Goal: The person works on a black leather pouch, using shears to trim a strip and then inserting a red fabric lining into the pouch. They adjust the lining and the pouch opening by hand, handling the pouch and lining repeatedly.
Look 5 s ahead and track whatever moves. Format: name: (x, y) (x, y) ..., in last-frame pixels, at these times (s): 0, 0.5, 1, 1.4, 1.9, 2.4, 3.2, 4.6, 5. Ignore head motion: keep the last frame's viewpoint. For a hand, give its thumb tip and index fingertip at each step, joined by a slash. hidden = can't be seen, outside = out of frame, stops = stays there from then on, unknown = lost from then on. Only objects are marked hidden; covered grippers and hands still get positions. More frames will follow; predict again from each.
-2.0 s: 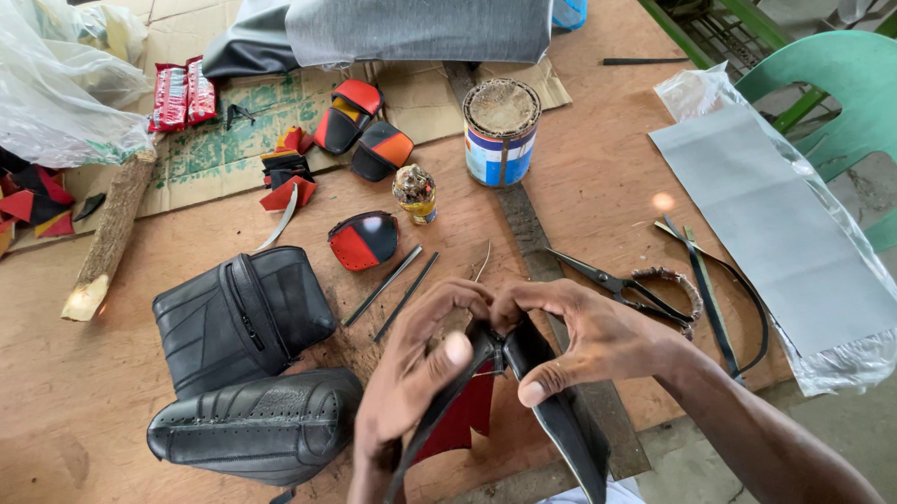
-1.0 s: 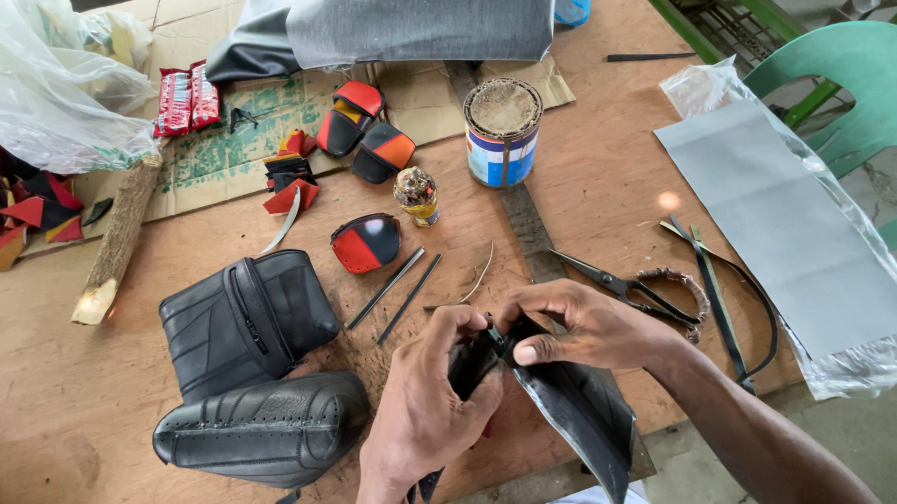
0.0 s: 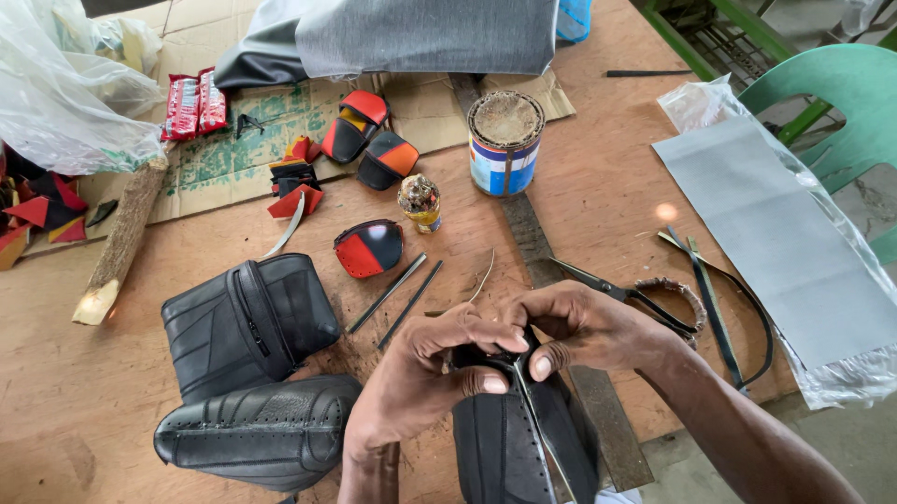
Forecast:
black leather pouch with red lining: (519, 420) (517, 427) (515, 424) (513, 428) (511, 424) (507, 415) (502, 416) (499, 420) (504, 423)
left hand: (505, 393)/(514, 349) (492, 385)/(491, 362) (496, 375)/(489, 342) (494, 371)/(462, 327) (492, 365)/(465, 329) (485, 349)/(456, 331) (480, 365)/(460, 328) (477, 383)/(456, 336) (488, 388)/(464, 347)
right hand: (542, 377)/(518, 357) (539, 379)/(516, 363) (529, 375)/(510, 352) (521, 362)/(509, 343) (518, 363)/(520, 341) (502, 348)/(508, 337) (513, 361)/(508, 331) (512, 357)/(496, 345) (534, 378)/(508, 358)

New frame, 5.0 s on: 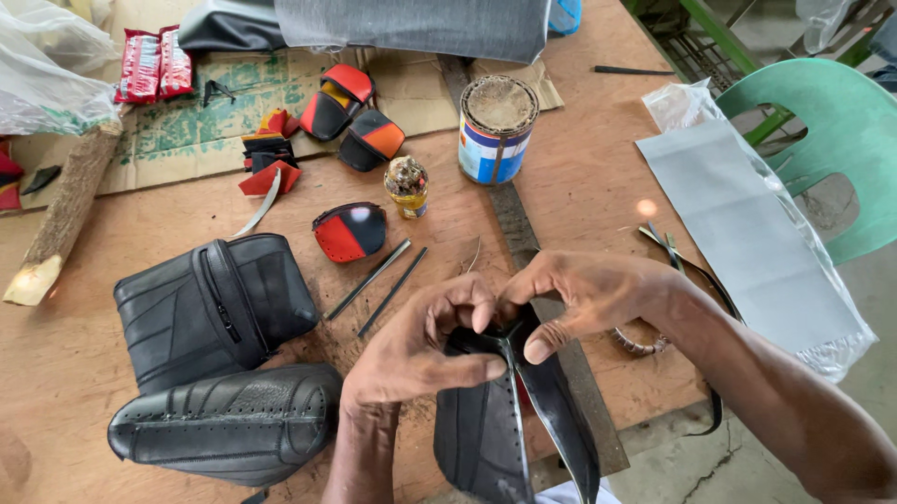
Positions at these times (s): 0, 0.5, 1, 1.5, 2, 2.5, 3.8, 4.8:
black leather pouch with red lining: (512, 409) (504, 396) (506, 391) (515, 388) (507, 385) (501, 384) (492, 343) (485, 372)
left hand: (497, 373)/(471, 331) (493, 353)/(461, 316) (489, 344)/(458, 306) (490, 341)/(462, 313) (497, 338)/(466, 297) (488, 330)/(471, 289) (463, 405)/(475, 385) (504, 333)/(514, 314)
right hand: (545, 362)/(509, 344) (537, 353)/(509, 337) (527, 352)/(499, 331) (512, 342)/(500, 331) (515, 336)/(511, 323) (508, 332)/(501, 296) (550, 271)/(554, 259) (583, 339)/(559, 318)

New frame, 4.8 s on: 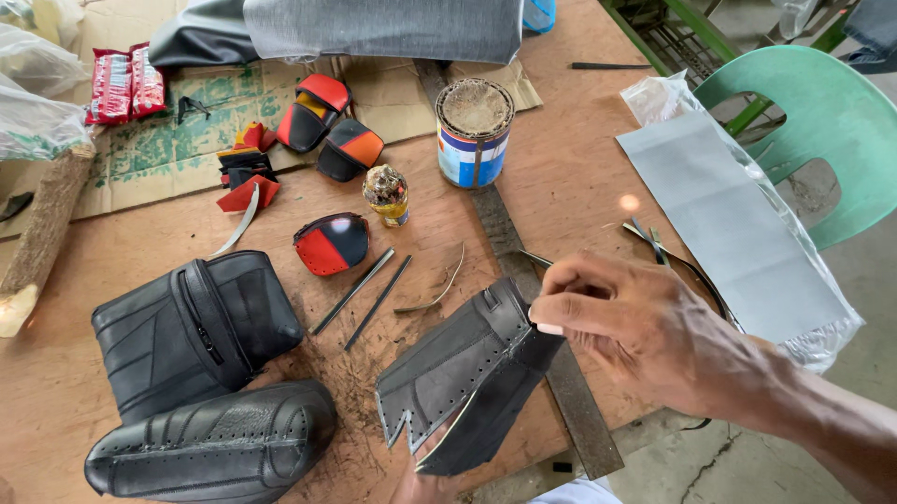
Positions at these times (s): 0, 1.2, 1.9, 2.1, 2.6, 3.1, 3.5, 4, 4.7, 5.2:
black leather pouch with red lining: (469, 375) (469, 341) (463, 329) (460, 327) (462, 328) (491, 375) (486, 380) (480, 343) (497, 372) (489, 373)
left hand: (490, 334)/(500, 315) (409, 404)/(440, 345) (463, 369)/(444, 320) (445, 359)/(434, 318) (465, 382)/(433, 323) (479, 377)/(485, 356) (472, 373)/(454, 327) (454, 336)/(428, 316) (475, 359)/(482, 342) (480, 359)/(483, 341)
right hand: (560, 340)/(535, 320) (529, 328)/(524, 282) (492, 336)/(506, 258) (492, 342)/(508, 260) (506, 352)/(527, 277) (531, 399)/(459, 304) (521, 393)/(511, 329) (540, 341)/(531, 318) (503, 355)/(504, 336) (499, 352)/(501, 336)

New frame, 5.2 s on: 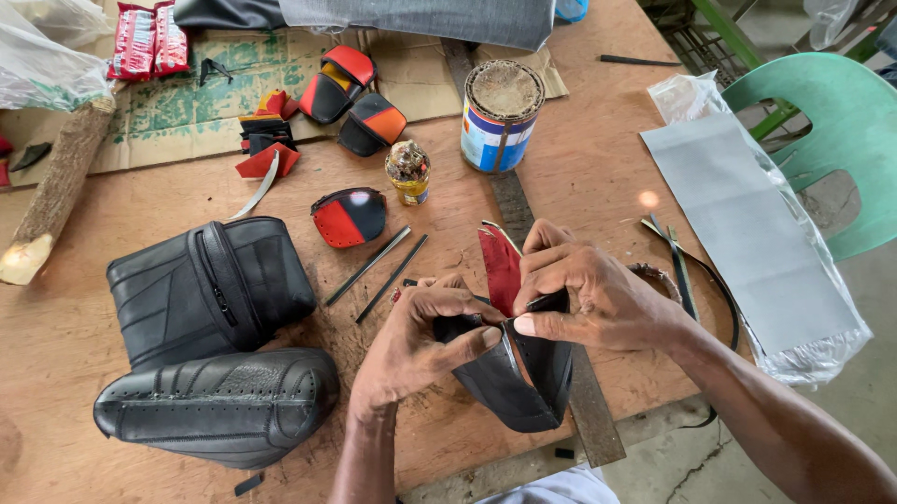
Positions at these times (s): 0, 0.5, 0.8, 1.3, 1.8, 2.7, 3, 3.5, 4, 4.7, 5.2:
black leather pouch with red lining: (507, 357) (508, 357) (507, 357) (507, 358) (513, 363) (492, 306) (486, 306) (483, 305) (481, 308) (478, 304) (475, 302)
left hand: (500, 343)/(502, 325) (501, 338)/(499, 323) (500, 337)/(499, 321) (499, 332)/(499, 319) (495, 327)/(495, 315) (498, 344)/(485, 314) (496, 341)/(485, 315) (497, 343)/(488, 320) (501, 349)/(474, 319) (493, 343)/(471, 316) (494, 338)/(479, 310)
right hand: (519, 337)/(521, 322) (514, 332)/(521, 319) (512, 333)/(522, 321) (506, 327)/(518, 320) (498, 324)/(512, 316) (526, 338)/(557, 333) (527, 339)/(559, 339) (523, 335)/(553, 340) (529, 329)/(547, 339) (521, 319)/(548, 338) (516, 328)/(538, 332)

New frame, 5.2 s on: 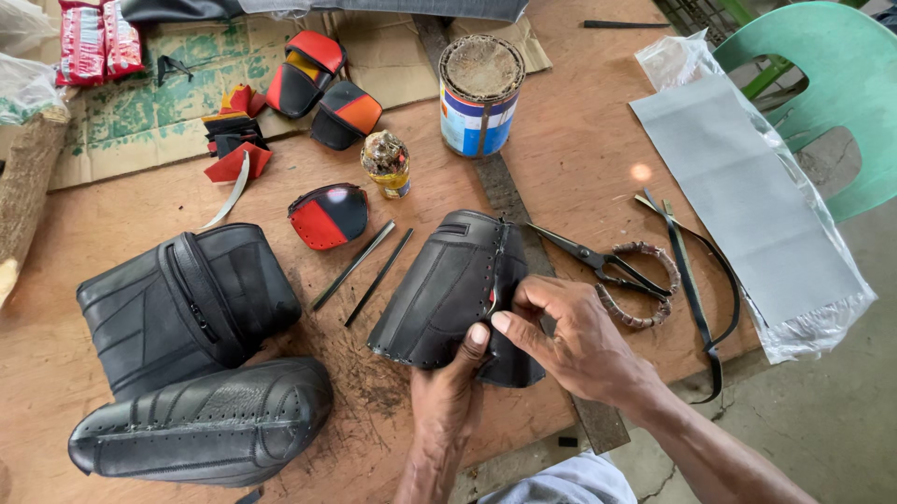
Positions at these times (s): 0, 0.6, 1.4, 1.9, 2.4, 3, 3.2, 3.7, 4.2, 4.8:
left hand: (477, 332)/(462, 302) (486, 337)/(468, 319) (477, 334)/(458, 305) (476, 330)/(464, 309) (479, 328)/(462, 300) (479, 333)/(461, 308) (484, 333)/(474, 317) (475, 331)/(469, 307) (456, 336)/(445, 310) (467, 314)/(455, 300)
right hand: (497, 323)/(522, 324) (499, 322)/(524, 325) (496, 306)/(538, 326) (498, 303)/(542, 325) (496, 304)/(541, 325) (495, 304)/(543, 326) (496, 306)/(545, 323) (495, 301)/(539, 322) (491, 322)/(529, 283) (494, 336)/(513, 243)

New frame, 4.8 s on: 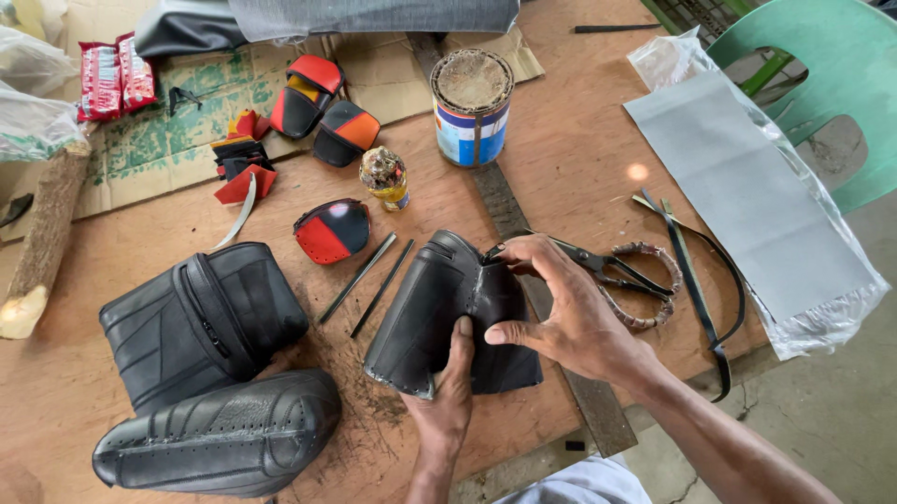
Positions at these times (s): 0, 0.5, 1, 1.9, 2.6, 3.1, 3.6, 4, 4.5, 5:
black leather pouch with red lining: (451, 315) (467, 326) (563, 363) (549, 331) (558, 326) (534, 345) (525, 338) (577, 387) (512, 378) (507, 373)
thin black leather strip with pale underside: hidden hidden (494, 299) (435, 293) (390, 288) (421, 223) stops
left hand: (463, 323)/(452, 310) (493, 352)/(489, 335) (527, 399)/(526, 369) (435, 286)/(420, 263) (432, 323)/(435, 310) (435, 287)/(416, 246) (479, 330)/(467, 257) (495, 417)/(496, 352) (490, 344)/(488, 315) (483, 341)/(482, 328)
right hand: (487, 344)/(501, 252) (525, 304)/(516, 255) (635, 263)/(584, 223) (615, 331)/(587, 303) (645, 312)/(625, 290) (624, 321)/(604, 306) (614, 320)/(593, 302) (619, 304)/(575, 307) (527, 364)/(512, 316) (507, 332)/(510, 315)

